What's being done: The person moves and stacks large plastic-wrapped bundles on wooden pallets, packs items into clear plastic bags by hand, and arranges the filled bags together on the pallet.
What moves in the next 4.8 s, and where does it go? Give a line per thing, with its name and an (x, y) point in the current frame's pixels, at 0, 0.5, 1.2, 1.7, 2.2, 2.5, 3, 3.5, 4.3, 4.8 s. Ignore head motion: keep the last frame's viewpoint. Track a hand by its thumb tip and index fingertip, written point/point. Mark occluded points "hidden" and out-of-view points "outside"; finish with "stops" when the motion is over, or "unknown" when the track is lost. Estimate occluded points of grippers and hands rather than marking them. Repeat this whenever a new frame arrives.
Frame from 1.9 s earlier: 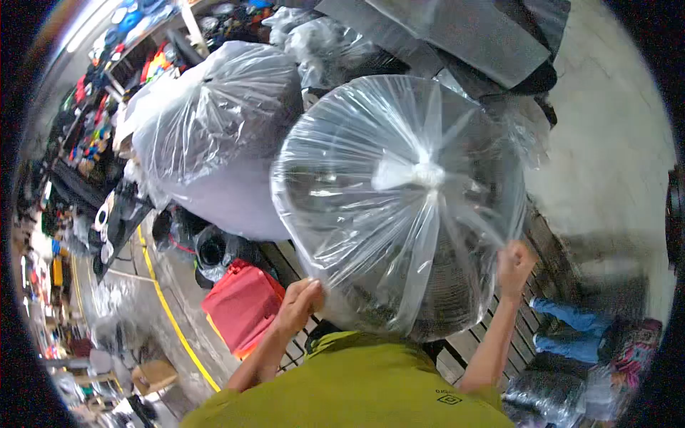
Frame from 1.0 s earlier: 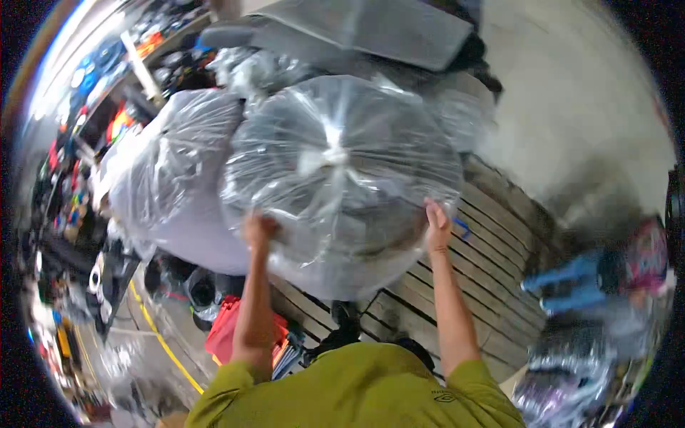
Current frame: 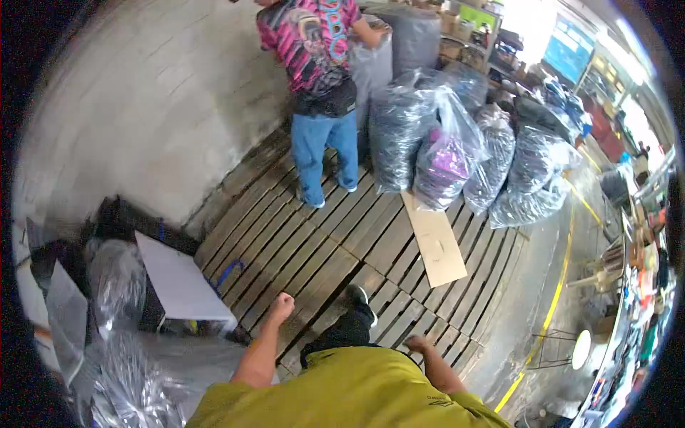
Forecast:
clear bag of dark items: (401, 131) (401, 131) (401, 131) (401, 127) (399, 131) (397, 131) (395, 120) (409, 127) (399, 147) (408, 177)
left hand: (291, 300)/(292, 302) (319, 269)/(318, 274) (440, 301)/(438, 304) (464, 286)/(459, 290) (419, 403)/outside (456, 228)/(440, 232) (475, 256)/(465, 261) (411, 152)/(397, 139) (452, 149)/(450, 148) (474, 180)/(469, 182)
right hand: (405, 343)/(408, 341) (435, 288)/(436, 292) (418, 103)/(417, 92) (427, 128)/(423, 127) (441, 144)/(439, 141) (441, 148)/(439, 147) (434, 127)/(434, 127) (443, 133)/(447, 134) (430, 93)/(428, 93) (452, 82)/(456, 84)

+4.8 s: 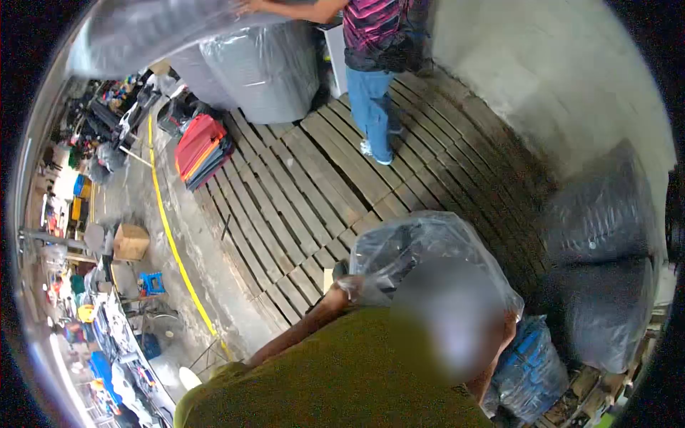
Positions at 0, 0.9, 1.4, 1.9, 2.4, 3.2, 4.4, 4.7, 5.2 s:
clear bag of dark items: (428, 257) (320, 237) (331, 229) (333, 215) (373, 212) hidden (292, 228) stops
plastic-wrapped dark grey roll: (597, 209) (597, 209) (597, 209) (597, 209) (597, 209) (597, 209) (617, 200) (619, 201) (622, 192)
left hand: (356, 288)/(360, 283) (285, 245)/(280, 234) (299, 270)/(288, 250) (321, 236)/(321, 210) (426, 206)/(435, 193) (487, 181)/(482, 182) (546, 239)/(541, 242) (547, 233)/(542, 236) (559, 171)/(556, 167)
right hand: (510, 314)/(505, 321) (384, 276)/(389, 276) (398, 263)/(397, 256) (390, 255)/(398, 246) (476, 252)/(476, 254) (583, 199)/(580, 202) (638, 193)/(639, 192) stops

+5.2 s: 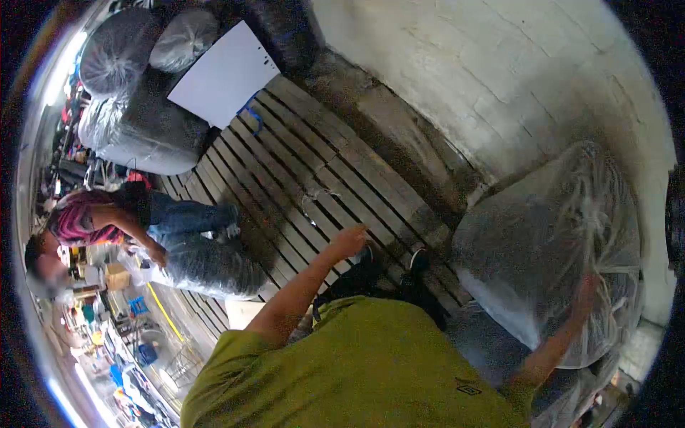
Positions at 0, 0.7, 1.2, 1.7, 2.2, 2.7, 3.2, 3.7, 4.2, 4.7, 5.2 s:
plastic-wrapped dark grey roll: (551, 255) (513, 277) (495, 313) (437, 284) (360, 200) (306, 40) (323, 15) (311, 7) (299, 4) (300, 2) (305, 24)
left hand: (364, 239)/(366, 229) (429, 281)/(445, 265) (389, 362)/(382, 354) (290, 330)/(286, 331) (174, 288)/(171, 286) (174, 51)/(171, 51) outside outside outside outside (241, 47)/(240, 44)
right hand: (584, 269)/(592, 262) (515, 353)/(523, 348) (538, 377)/(548, 383) (489, 410)/(502, 403) (439, 387)/(458, 384) (330, 30)/(337, 21) outside outside outside outside (305, 67)/(323, 60)

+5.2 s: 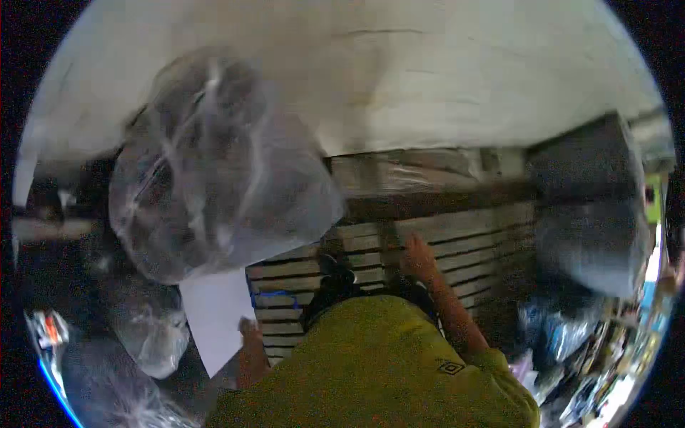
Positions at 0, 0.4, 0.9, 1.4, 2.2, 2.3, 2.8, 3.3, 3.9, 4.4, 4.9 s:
plastic-wrapped grey roll with knotted top: (589, 246) (589, 246) (589, 246) (589, 246) (617, 250) (618, 252) (596, 247) (563, 197) (408, 123) (426, 131) (396, 122)
left hand: (242, 289)/(233, 285) (398, 248)/(396, 244) (551, 208)/(552, 203) (636, 241)/(642, 232) (634, 250)/(631, 248) (628, 253)/(624, 252) (590, 288)/(585, 296) (596, 329)/(589, 342) (459, 201)/(460, 226) (421, 194)/(423, 217) (304, 148)/(298, 156)
right hand: (400, 261)/(408, 238) (511, 300)/(515, 295) (575, 292)/(575, 292) (631, 295)/(631, 294) (635, 289)/(638, 287) (634, 293)/(637, 291) (633, 306)/(633, 301) (629, 271)/(631, 260) (536, 103)/(528, 102) (541, 125)/(534, 118) (536, 178)/(532, 163)

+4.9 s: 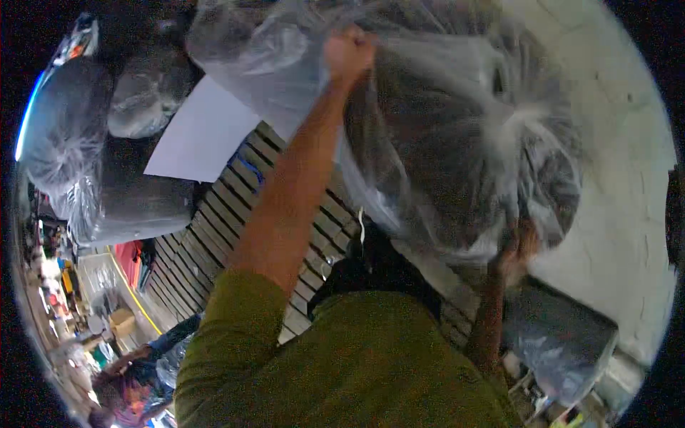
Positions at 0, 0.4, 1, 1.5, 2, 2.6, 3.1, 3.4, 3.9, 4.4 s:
plastic-wrapped grey roll with knotted top: (460, 128) (432, 125) (420, 147) stops
plastic-wrapped charcoal roll: (559, 340) (559, 340) (559, 340) (559, 340) (559, 340) (573, 349) (563, 340) (561, 344) (561, 307) (524, 248)
left hand: (373, 39)/(365, 43) (339, 84)/(330, 76) (425, 314)/(425, 305) (544, 358)/(549, 351) (586, 385)/(594, 382) (581, 379)/(579, 378) (550, 391)/(546, 389) (543, 402)/(539, 405) (550, 417)/(548, 420) (435, 405)/(428, 402)
right hand: (525, 248)/(533, 235) (521, 264)/(535, 252) (459, 405)/(459, 401) (505, 403)/(503, 401) (562, 409)/(564, 408) (584, 388)/(587, 386) (580, 393)/(583, 391) (582, 396)/(585, 394) (601, 368)/(607, 366) (575, 311)/(582, 293)

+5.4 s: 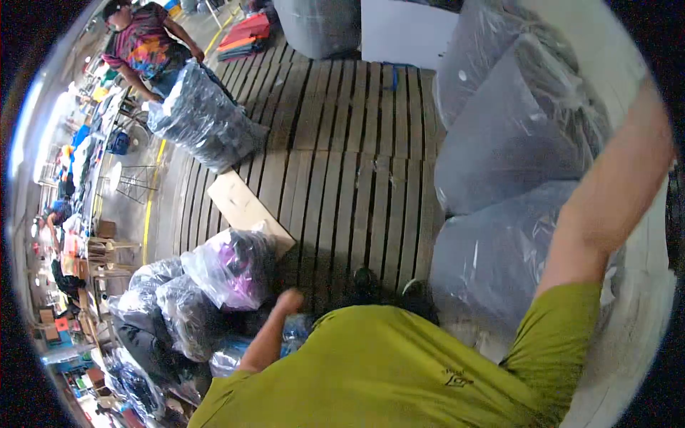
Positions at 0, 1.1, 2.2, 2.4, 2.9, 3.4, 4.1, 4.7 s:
left hand: (301, 295)/(299, 294) (319, 158)/(315, 164) (302, 3)/outside outside outside outside outside outside
right hand: (562, 27)/(537, 13) (425, 106)/(425, 110) outside outside outside outside (267, 15)/(276, 24) (287, 2)/(298, 0)

